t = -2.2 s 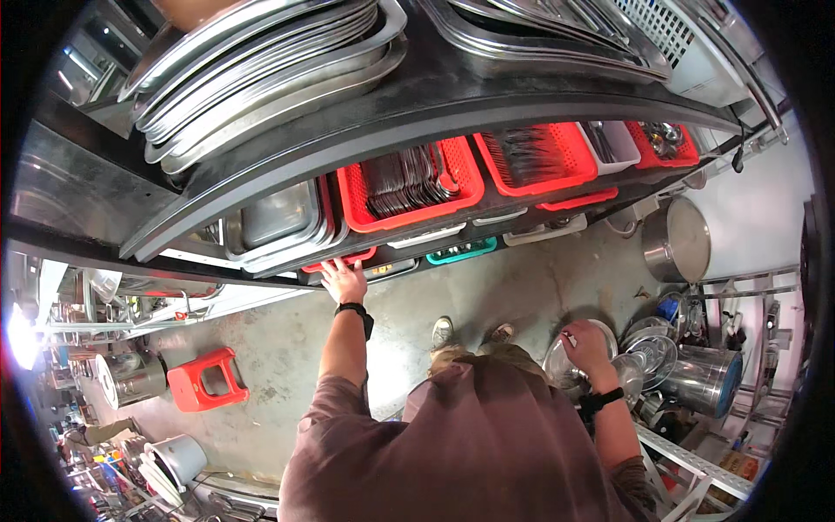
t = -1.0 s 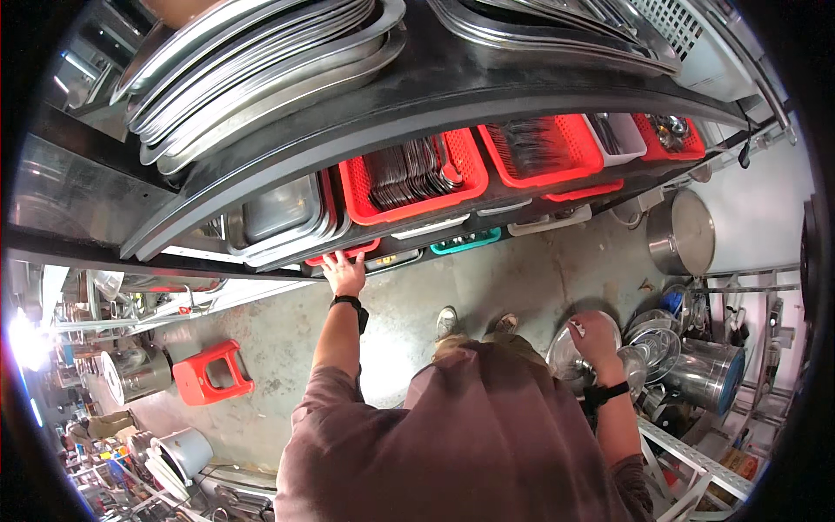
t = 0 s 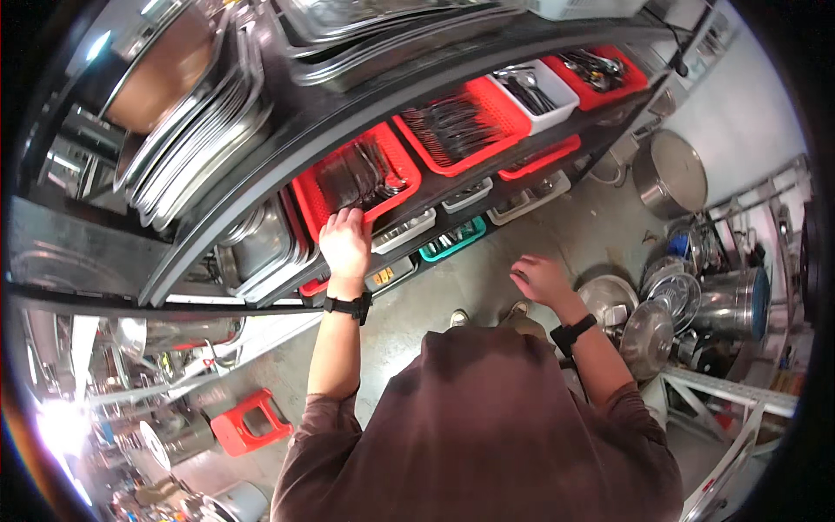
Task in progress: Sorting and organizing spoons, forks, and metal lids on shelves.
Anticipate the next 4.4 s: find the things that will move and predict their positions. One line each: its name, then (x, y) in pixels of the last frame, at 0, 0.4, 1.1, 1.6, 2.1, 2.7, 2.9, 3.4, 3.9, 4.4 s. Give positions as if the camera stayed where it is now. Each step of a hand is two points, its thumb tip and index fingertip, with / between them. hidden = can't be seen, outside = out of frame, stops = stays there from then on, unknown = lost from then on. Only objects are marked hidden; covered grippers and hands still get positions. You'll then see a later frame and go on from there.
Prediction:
clear plastic container: hidden hidden hidden (634, 61) (634, 61) (635, 54) (633, 53) (636, 56) (637, 51) (649, 50)
left hand: (372, 220)/(360, 219) (358, 224)/(352, 222) (403, 216)/(387, 191) (479, 184)/(477, 160) (473, 174)/(461, 164) (459, 178)/(450, 170) (461, 177)/(453, 167) (460, 177)/(451, 169) (455, 179)/(445, 171) (452, 176)/(447, 167)
right hand: (513, 277)/(517, 272) (521, 283)/(526, 280) (535, 272)/(540, 271) (588, 212)/(590, 209) (634, 132)/(644, 114) (632, 74)/(638, 71) (627, 74)/(635, 66) (624, 77)/(632, 74) (622, 73)/(631, 68) (622, 100)/(635, 85)

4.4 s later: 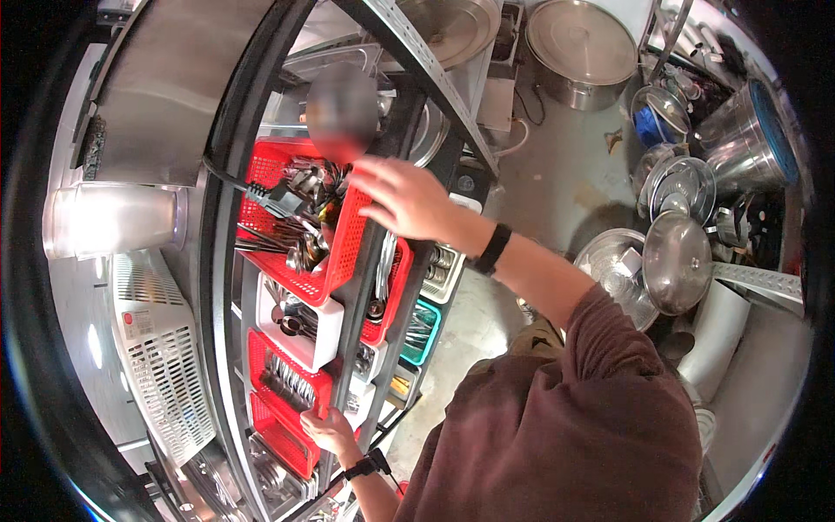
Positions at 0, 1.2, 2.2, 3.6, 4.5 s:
left hand: (326, 411)/(317, 414) (417, 458)/(413, 453) outside/(417, 520) outside outside
right hand: (364, 214)/(352, 177) (403, 393)/(372, 388) (392, 483)/(386, 483) outside outside

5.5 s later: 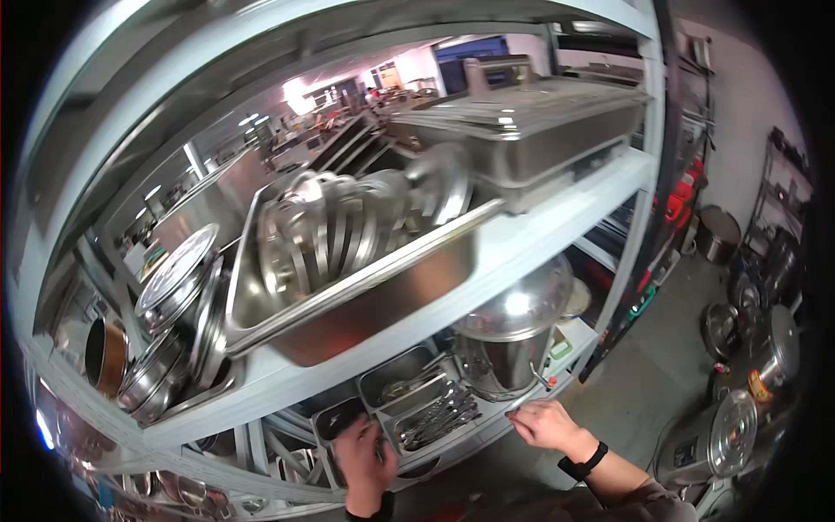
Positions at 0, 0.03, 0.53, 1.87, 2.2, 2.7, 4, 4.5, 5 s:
round steel lid with knob: hidden hidden hidden (327, 226) (327, 226) (327, 226) (316, 264) (318, 265) hidden
round steel lid: hidden hidden hidden (319, 218) (313, 257) (291, 226) hidden hidden hidden
round steel lid: hidden hidden hidden (342, 236) (342, 236) (342, 236) (333, 243) (322, 259) hidden
deep-rimmed steel lid: hidden hidden hidden (371, 226) (371, 226) (371, 226) (371, 226) (371, 226) (387, 236)
left hand: (387, 446)/(377, 426) (403, 448)/(397, 428) (586, 426)/(590, 411) (284, 225)/(294, 192) (315, 198)/(291, 211) (283, 238)/(252, 234) (307, 219)/(344, 168) (307, 213)/(339, 184) (353, 223)/(378, 195)
right hand: (516, 422)/(513, 418) (523, 421)/(520, 417) (643, 405)/(643, 402) (521, 256)/(517, 243) (519, 265)/(515, 248) (526, 270)/(521, 247) (528, 277)/(521, 254) stops

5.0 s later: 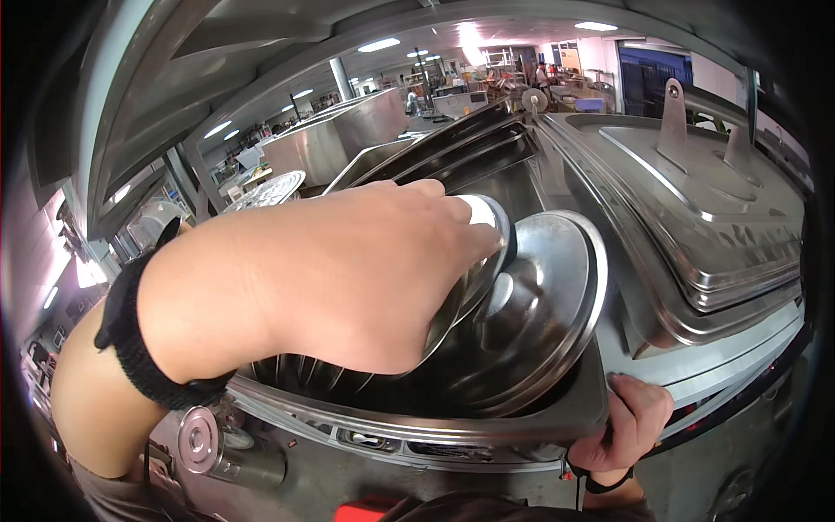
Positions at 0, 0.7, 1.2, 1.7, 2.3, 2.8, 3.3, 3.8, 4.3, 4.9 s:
small shiny steel lid: (483, 241) (478, 251) (466, 279) (436, 279) (426, 284) (418, 288) (432, 290) hidden hidden hidden
deep-rimmed steel lid: (437, 326) (386, 362) (377, 359) (361, 356) (369, 369) (320, 357) (316, 353) hidden hidden hidden
dark steel lid with knob: (505, 251) hidden hidden hidden hidden hidden hidden (384, 332) (373, 310) (342, 312)
left hand: (397, 291)/(463, 249) (436, 304)/(471, 261) (438, 284)/(499, 251) (394, 264)/(413, 253) (419, 293)/(418, 281) (363, 286)/(365, 277) (370, 285)/(361, 277) (344, 292)/(357, 280) (312, 295)/(341, 240) (308, 278)/(396, 174)
right hand: (594, 419)/(604, 391) (588, 421)/(596, 394) (578, 427)/(590, 397) (581, 427)/(592, 397) (586, 424)/(598, 395) (584, 508)/(576, 463) (513, 335)/(523, 325) (513, 317)/(529, 307) (498, 286)/(466, 259) (488, 357)/(398, 309)

